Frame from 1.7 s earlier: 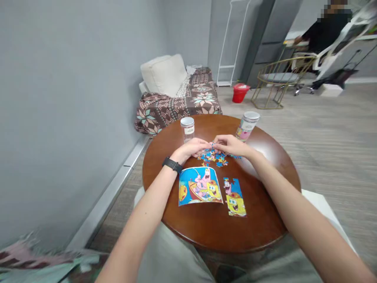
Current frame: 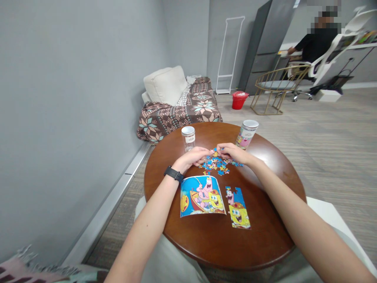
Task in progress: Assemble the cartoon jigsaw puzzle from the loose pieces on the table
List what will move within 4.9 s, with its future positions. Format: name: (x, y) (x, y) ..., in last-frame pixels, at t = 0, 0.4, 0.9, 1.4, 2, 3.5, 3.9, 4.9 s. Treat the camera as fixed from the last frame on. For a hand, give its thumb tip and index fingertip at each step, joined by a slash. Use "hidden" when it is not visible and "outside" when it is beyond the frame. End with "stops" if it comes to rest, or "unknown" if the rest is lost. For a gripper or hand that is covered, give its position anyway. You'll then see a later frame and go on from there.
right hand: (218, 151)/(222, 156) (215, 151)/(212, 150) (212, 155)/(214, 154) (213, 157)/(215, 154) (214, 157)/(214, 155) (213, 158)/(216, 155) (212, 159)/(212, 155) (218, 157)/(212, 155)

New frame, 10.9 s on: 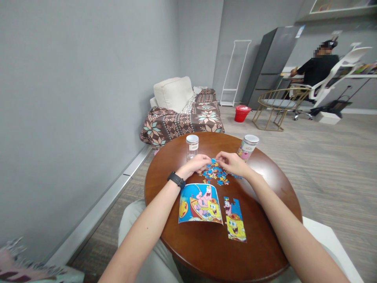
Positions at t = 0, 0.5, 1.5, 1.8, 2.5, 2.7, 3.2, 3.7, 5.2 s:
blue jigsaw piece: hidden hidden hidden hidden hidden hidden hidden (216, 160) (274, 261)
left hand: (211, 162)/(211, 163) (212, 162)/(210, 164) (217, 163)/(211, 162) (217, 160)/(211, 163) (218, 160)/(209, 166) (217, 163)/(212, 165) (214, 164)/(212, 165) (216, 165)/(214, 167) outside
right hand: (217, 162)/(216, 162) (217, 161)/(217, 162) (216, 162)/(216, 163) (217, 161)/(217, 163) (217, 162)/(217, 164) (218, 164)/(217, 165) (219, 165)/(219, 166) (220, 166)/(220, 166) (276, 270)/(269, 272)

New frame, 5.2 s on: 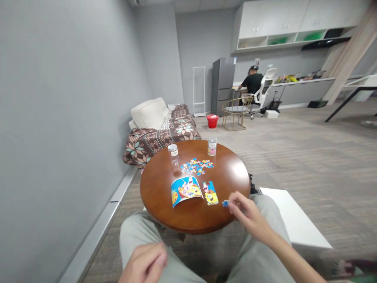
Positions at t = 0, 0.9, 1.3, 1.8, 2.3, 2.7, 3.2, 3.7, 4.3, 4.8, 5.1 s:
blue jigsaw piece: (225, 203) (204, 178) hidden hidden hidden hidden hidden hidden hidden hidden hidden
left hand: (172, 262)/(171, 268) (185, 163)/(183, 164) (188, 164)/(187, 163) (187, 165)/(184, 169) (190, 167)/(183, 172) (195, 168)/(191, 169) (186, 168)/(185, 167) (180, 167)/(180, 168) (178, 166)/(179, 167) (182, 170)/(183, 169) (185, 170)/(184, 169)
right hand: (224, 204)/(226, 212) (208, 178)/(208, 181) (193, 159)/(192, 161) (196, 166)/(196, 167) (201, 162)/(198, 163) (208, 158)/(204, 159) (209, 159)/(205, 162) (196, 166)/(191, 163) (195, 167)/(190, 167) (193, 170)/(192, 172) (193, 169)/(192, 170)

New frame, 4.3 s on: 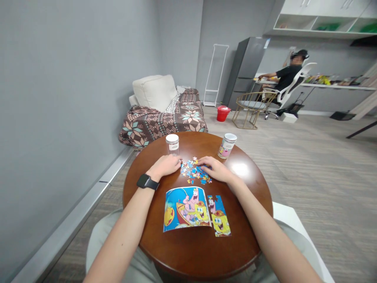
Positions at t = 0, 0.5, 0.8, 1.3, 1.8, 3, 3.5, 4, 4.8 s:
left hand: (181, 162)/(181, 163) (185, 169)/(185, 167) (188, 169)/(187, 167) (184, 164)/(182, 168) (186, 167)/(184, 169) stops
right hand: (201, 168)/(195, 166) (198, 171)/(196, 172) (198, 169)/(196, 170) (198, 169)/(196, 170) (198, 170)/(196, 172) (199, 170)/(197, 172) (199, 169)/(198, 171) (208, 162)/(205, 163) (212, 160)/(209, 162)

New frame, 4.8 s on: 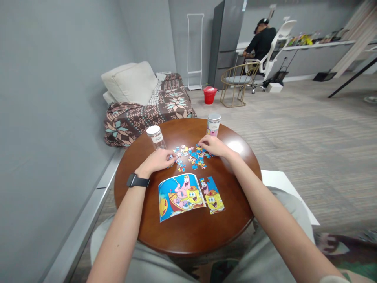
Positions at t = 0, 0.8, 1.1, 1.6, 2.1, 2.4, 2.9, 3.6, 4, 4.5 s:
pink patterned jigsaw piece: hidden hidden hidden hidden hidden (188, 154) (189, 155) (189, 156) (193, 180) (201, 187)
left hand: (175, 159)/(175, 160) (176, 160)/(172, 164) (176, 160)/(171, 164) (177, 160)/(173, 164) (177, 159)/(172, 164) (187, 159)/(185, 162) (191, 158)/(191, 162) (190, 158)/(185, 164) (192, 186)/(192, 182) (192, 197)/(202, 191)
right hand: (200, 144)/(198, 146) (200, 152)/(198, 151) (198, 155)/(194, 156) (201, 161)/(200, 157) (200, 160)/(200, 158) (195, 158)/(191, 154) (193, 158)/(190, 151) (192, 162)/(189, 154) (194, 165)/(190, 158) (198, 169)/(195, 162)

